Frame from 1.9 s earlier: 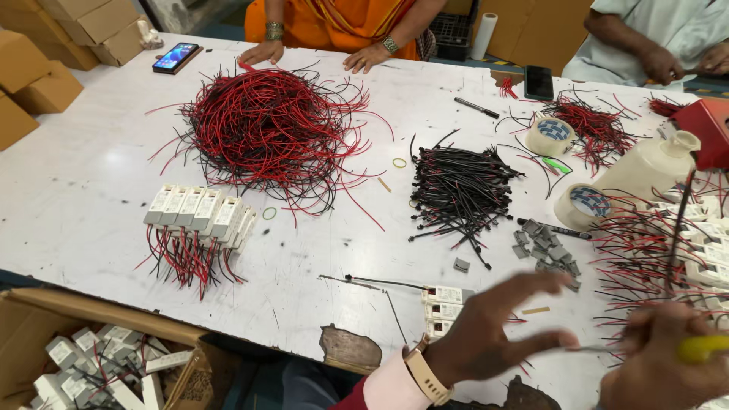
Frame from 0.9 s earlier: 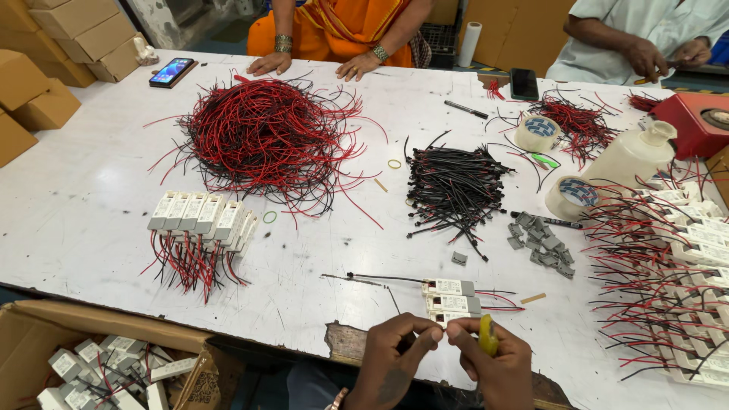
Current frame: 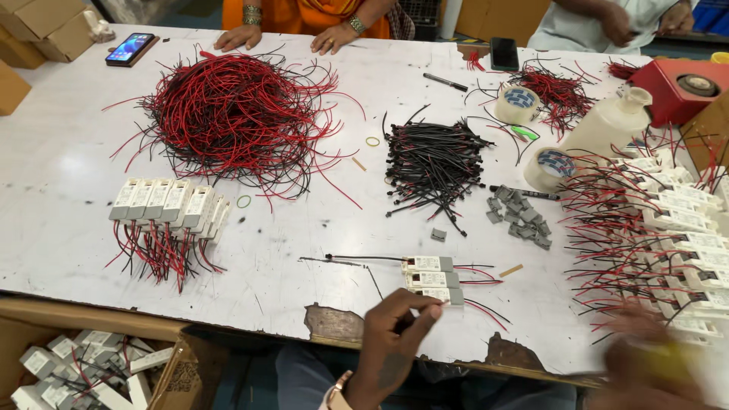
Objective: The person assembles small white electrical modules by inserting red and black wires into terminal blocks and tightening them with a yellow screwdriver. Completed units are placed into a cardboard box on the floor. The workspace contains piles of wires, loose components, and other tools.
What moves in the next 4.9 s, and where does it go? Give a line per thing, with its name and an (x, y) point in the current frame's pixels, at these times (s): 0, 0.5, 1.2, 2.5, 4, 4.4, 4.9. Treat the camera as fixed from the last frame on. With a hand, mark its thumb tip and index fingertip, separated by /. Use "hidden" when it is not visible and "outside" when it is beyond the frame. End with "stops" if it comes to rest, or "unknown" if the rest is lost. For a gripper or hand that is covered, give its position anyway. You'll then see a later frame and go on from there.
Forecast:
yellow screwdriver: (661, 364) (479, 333) (522, 290) (458, 232) stops
black connector cable: (419, 312) (422, 318) (387, 265) (369, 282) (365, 275) stops
left hand: (439, 311)/(439, 306) (433, 320)/(433, 316) (405, 268)/(403, 262) (412, 279)/(406, 278) (411, 278)/(405, 277) (410, 281)/(405, 278) (412, 273)/(407, 270)
right hand: (527, 317)/(527, 306) (453, 315)/(449, 317) (508, 283)/(500, 296) (470, 206)/(464, 241) (460, 211)/(456, 242) (464, 213)/(457, 242) (470, 211)/(457, 239)

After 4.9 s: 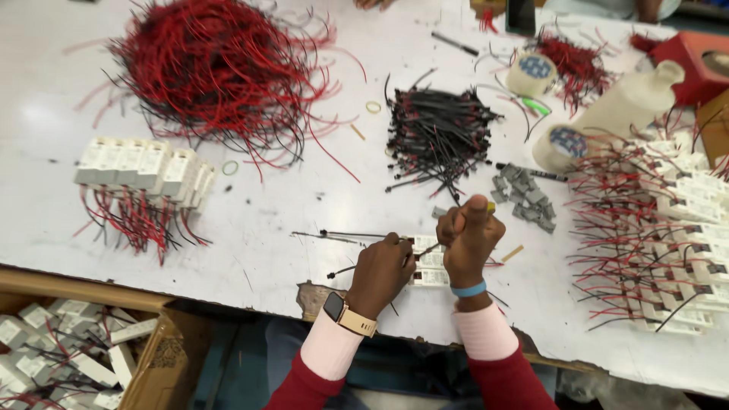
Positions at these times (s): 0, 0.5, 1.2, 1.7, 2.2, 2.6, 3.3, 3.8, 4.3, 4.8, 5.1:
yellow screwdriver: (465, 223) (497, 246) (520, 286) (519, 287) (519, 284) (517, 272) (508, 299) (498, 310) (488, 312) (476, 302) (461, 305)
white module with black lead: (424, 243) (424, 243) (438, 242) (408, 227) hidden hidden (408, 227) stops
white module with grey end: (429, 260) (429, 260) (438, 259) (411, 242) hidden hidden (409, 243) stops
black connector cable: (362, 265) (355, 270) (363, 266) (340, 254) stops
black connector cable: hidden hidden hidden hidden hidden hidden (434, 303) (432, 310) (423, 303) (411, 306) (400, 300)
left hand: (413, 260)/(407, 257) (410, 260)/(396, 267) (439, 268)/(435, 235) (404, 239)/(404, 221) (446, 192)/(433, 192) (441, 155)/(428, 166) (436, 318)/(435, 303) (438, 322)/(434, 310) (431, 311)/(427, 307) (428, 308)/(426, 296) (418, 297)/(417, 292)
right hand: (484, 201)/(465, 228) (473, 238)/(493, 258) (501, 270)/(516, 277) (501, 269)/(516, 277) (500, 265)/(516, 276) (501, 260)/(516, 266) (487, 289)/(471, 291) (472, 297)/(461, 295) (466, 295)/(457, 296) (452, 293)/(443, 292) (439, 298)/(433, 301)

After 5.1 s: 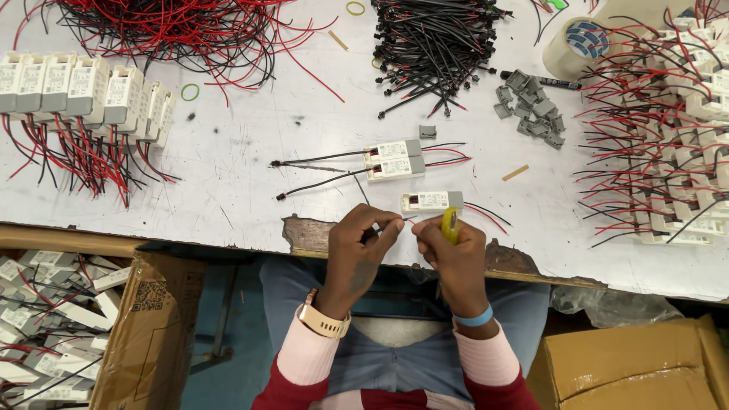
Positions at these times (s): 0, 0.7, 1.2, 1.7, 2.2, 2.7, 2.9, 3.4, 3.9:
yellow screwdriver: (449, 231) (477, 170) (459, 167) (463, 165) (430, 161) (443, 157) (448, 161) (488, 169) (488, 186)
black connector cable: (382, 228) (354, 210) (352, 209) (353, 206) (354, 203) (357, 202) (357, 205) (357, 213) (346, 210)
left hand: (400, 223)/(398, 218) (400, 203)/(399, 200) (401, 203)/(398, 201) (401, 202)/(397, 200) (401, 206)/(398, 201) (404, 203)/(398, 198) (403, 204)/(400, 199) (400, 201)/(396, 196) (393, 199)/(395, 191)
right hand: (423, 224)/(417, 228) (528, 134)/(488, 182) (492, 127)/(467, 174) (496, 124)/(470, 171) (421, 136)/(431, 177) (443, 128)/(441, 169) (457, 134)/(448, 175) (465, 166)/(485, 166) (509, 131)/(516, 125)

